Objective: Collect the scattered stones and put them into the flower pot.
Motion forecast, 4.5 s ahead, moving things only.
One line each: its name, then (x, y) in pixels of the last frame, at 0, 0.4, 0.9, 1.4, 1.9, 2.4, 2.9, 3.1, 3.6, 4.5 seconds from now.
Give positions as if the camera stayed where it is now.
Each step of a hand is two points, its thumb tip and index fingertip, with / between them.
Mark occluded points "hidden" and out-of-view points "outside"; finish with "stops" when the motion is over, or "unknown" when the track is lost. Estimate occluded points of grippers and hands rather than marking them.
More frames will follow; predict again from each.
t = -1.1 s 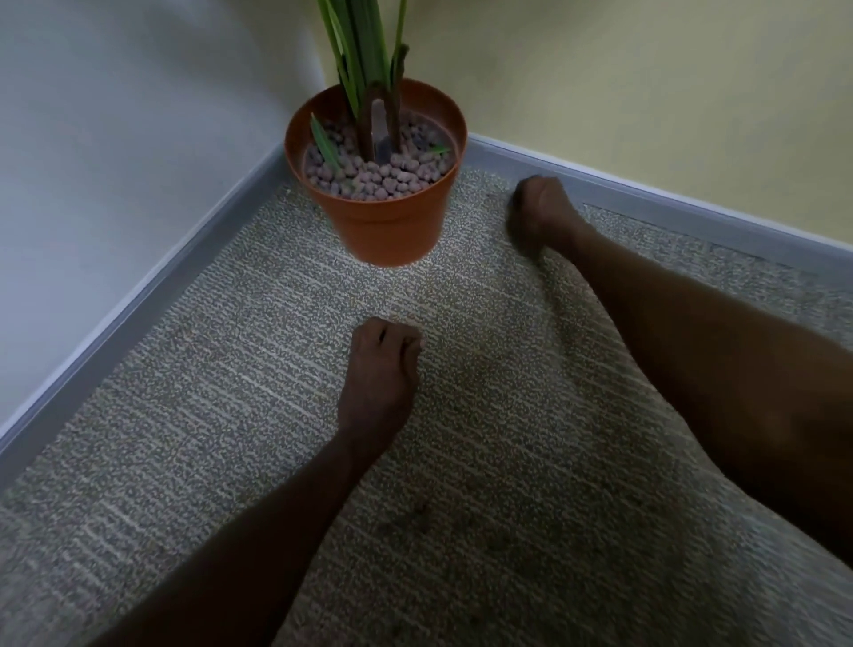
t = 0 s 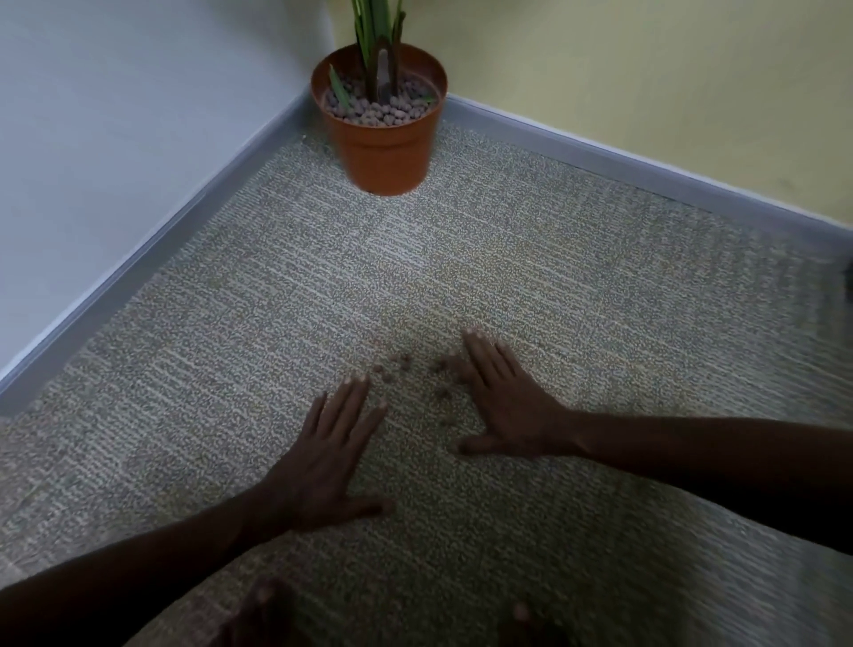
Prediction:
small brown stones: (421, 375) (411, 373) (395, 368) (418, 359) (442, 351) (450, 334) (419, 331) (409, 298) (385, 75) (365, 102)
left hand: (393, 502)/(382, 403) (400, 384)/(377, 335) (409, 380)/(386, 334) (391, 395)/(387, 377) (393, 365)/(379, 371) (383, 325)/(383, 339) (400, 306)/(419, 329) (402, 285)/(414, 281) (355, 41)/(377, 34) (399, 368)/(406, 358)
right hand: (450, 445)/(453, 350) (417, 385)/(425, 321) (399, 398)/(402, 338) (436, 387)/(422, 379) (449, 366)/(444, 359) (444, 328)/(442, 323) (405, 309)/(399, 318) (416, 283)/(400, 287) (423, 47)/(411, 34) (431, 366)/(424, 369)

